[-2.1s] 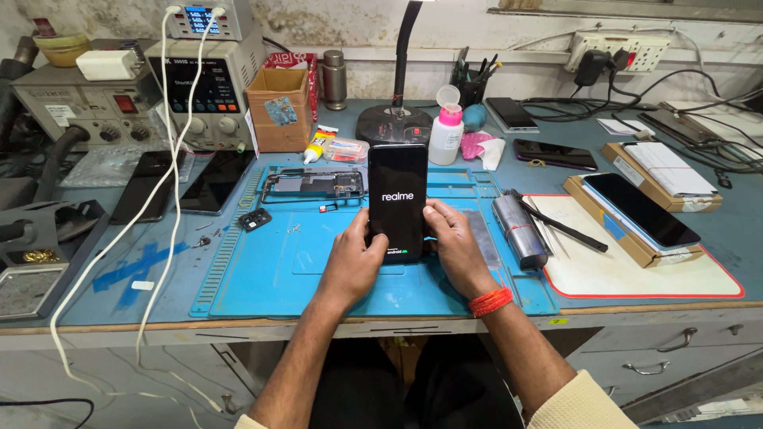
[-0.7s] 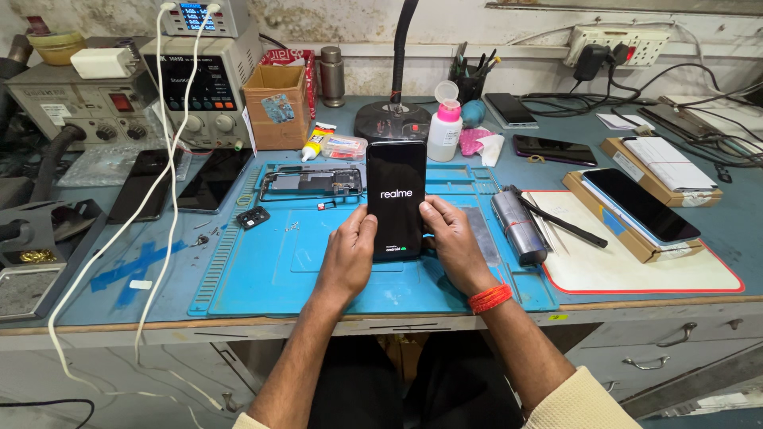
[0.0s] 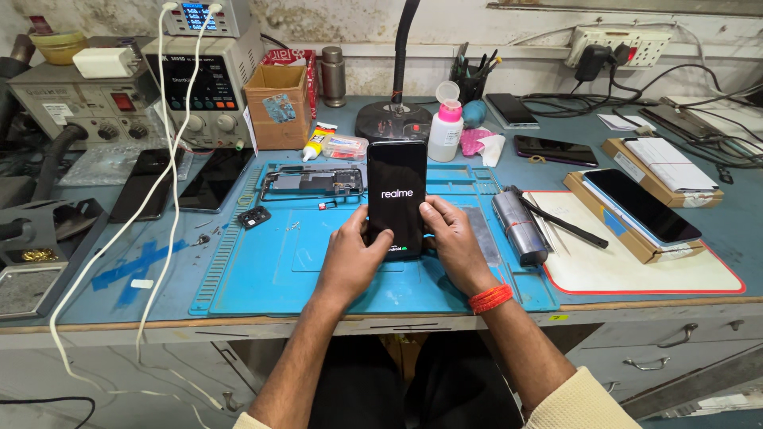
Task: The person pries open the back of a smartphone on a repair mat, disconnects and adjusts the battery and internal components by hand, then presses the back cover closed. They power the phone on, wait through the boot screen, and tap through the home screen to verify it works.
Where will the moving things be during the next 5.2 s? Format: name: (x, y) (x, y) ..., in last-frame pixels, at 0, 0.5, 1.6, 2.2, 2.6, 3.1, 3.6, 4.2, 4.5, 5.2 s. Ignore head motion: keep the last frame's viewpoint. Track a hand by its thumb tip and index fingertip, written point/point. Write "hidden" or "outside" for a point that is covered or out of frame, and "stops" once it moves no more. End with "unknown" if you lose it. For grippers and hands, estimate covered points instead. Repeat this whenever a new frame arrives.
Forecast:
left hand: (392, 231)/(384, 215) (400, 240)/(387, 213) (367, 221)/(371, 203) (368, 219)/(367, 204) (371, 215)/(369, 204) (380, 225)/(383, 216) stops

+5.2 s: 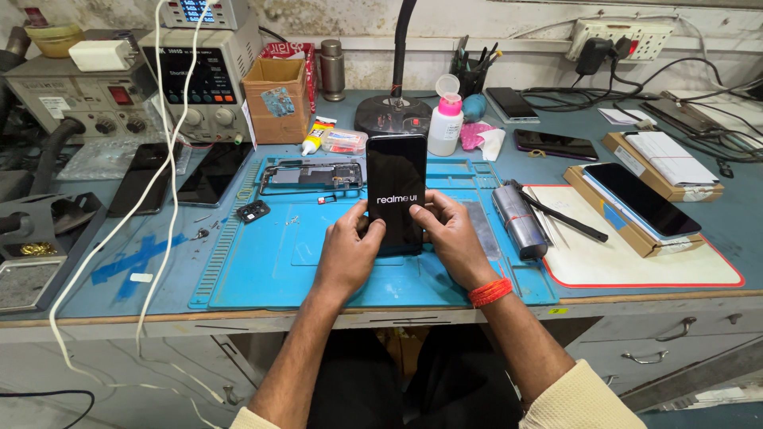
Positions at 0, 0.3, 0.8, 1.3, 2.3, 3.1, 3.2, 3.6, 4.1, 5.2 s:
left hand: (381, 220)/(383, 208) (382, 221)/(382, 208) (381, 220)/(381, 206) (382, 221)/(380, 207) (374, 219)/(371, 197) (377, 222)/(372, 200) (379, 221)/(373, 199) (379, 222)/(372, 199) (341, 193)/(339, 176) unknown

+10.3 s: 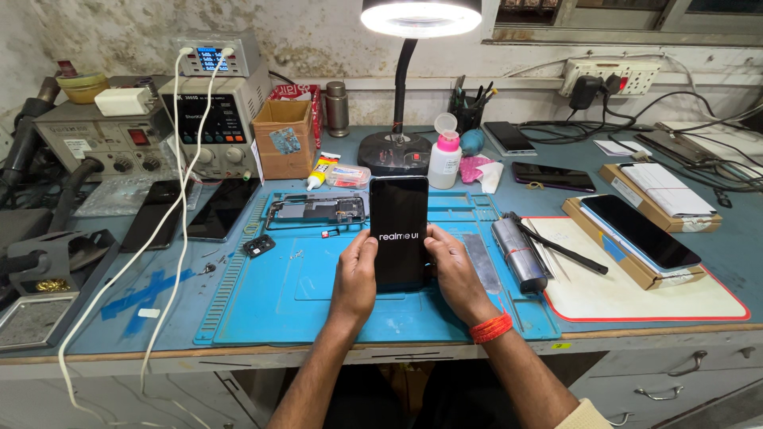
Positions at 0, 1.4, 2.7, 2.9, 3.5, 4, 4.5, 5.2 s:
left hand: (371, 238)/(375, 229) (376, 253)/(391, 241) (381, 252)/(392, 238) (391, 252)/(394, 237) (389, 245)/(395, 237) (371, 238)/(387, 254) (374, 237)/(388, 254) (382, 241)/(396, 248)
right hand: (427, 238)/(406, 242) (427, 251)/(407, 248) (423, 241)/(409, 245) (417, 244)/(405, 241) (420, 239)/(412, 251) (405, 253)/(405, 247) (397, 260)/(401, 239) (406, 250)/(403, 240)

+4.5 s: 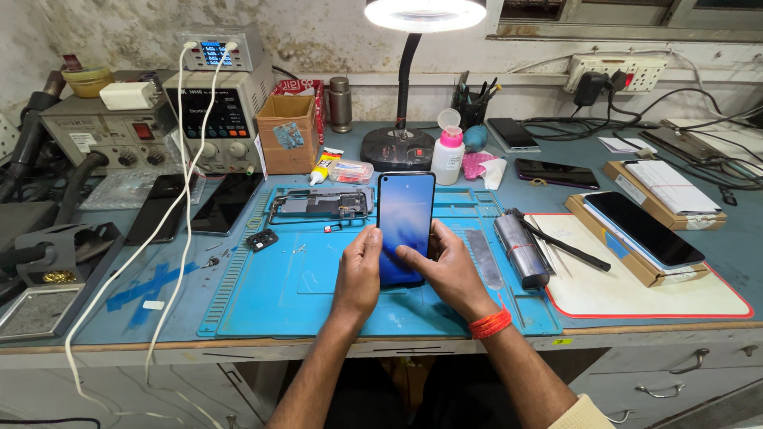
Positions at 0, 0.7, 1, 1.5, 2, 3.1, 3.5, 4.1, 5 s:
left hand: (376, 228)/(390, 245) (384, 232)/(398, 239) (379, 231)/(389, 251) (378, 228)/(390, 245) (375, 228)/(396, 233) stops
right hand: (399, 252)/(403, 230) (408, 241)/(405, 232) (425, 231)/(408, 231) (401, 250)/(408, 231) (411, 241)/(408, 232) (418, 239)/(408, 235) stops

